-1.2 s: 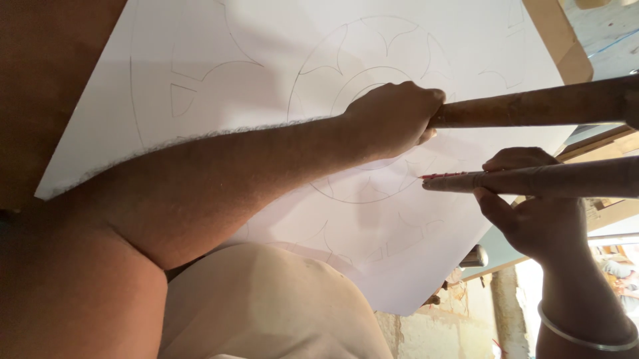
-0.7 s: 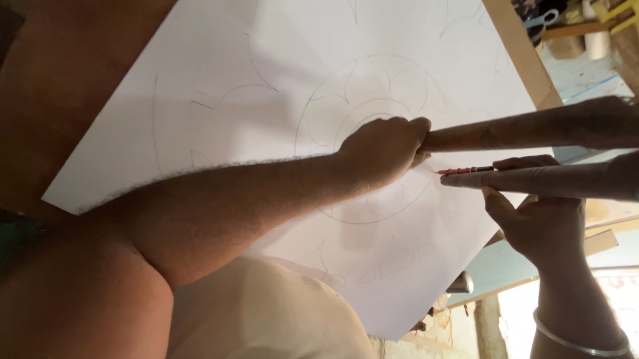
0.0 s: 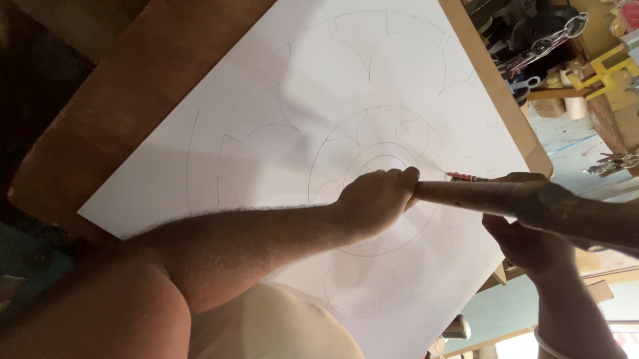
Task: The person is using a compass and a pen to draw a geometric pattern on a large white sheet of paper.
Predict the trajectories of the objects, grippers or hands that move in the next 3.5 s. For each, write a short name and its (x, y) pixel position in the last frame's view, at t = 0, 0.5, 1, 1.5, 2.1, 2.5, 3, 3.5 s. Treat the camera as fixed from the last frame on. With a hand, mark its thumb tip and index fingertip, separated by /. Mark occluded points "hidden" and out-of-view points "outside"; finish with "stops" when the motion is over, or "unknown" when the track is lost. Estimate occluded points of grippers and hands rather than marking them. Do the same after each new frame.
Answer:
large wooden compass: (539, 202) (545, 233) (535, 242) (504, 233) (449, 192) (429, 202) (434, 202) (491, 212)
red and black pen: (469, 177) (466, 145) (457, 129) (437, 115) (407, 125) (391, 140) (398, 139) (480, 143)
left hand: (416, 194)/(402, 192) (403, 197)/(400, 191) (403, 197)/(401, 192) (408, 194)/(404, 191) (407, 203)/(406, 192) (401, 209)/(404, 199) (402, 213)/(403, 202) (416, 216)/(410, 202)
right hand: (481, 209)/(483, 195) (485, 182)/(491, 162) (476, 160)/(477, 153) (462, 155)/(459, 139) (444, 173)/(430, 155) (416, 196)/(409, 180) (427, 192)/(416, 177) (488, 188)/(500, 172)

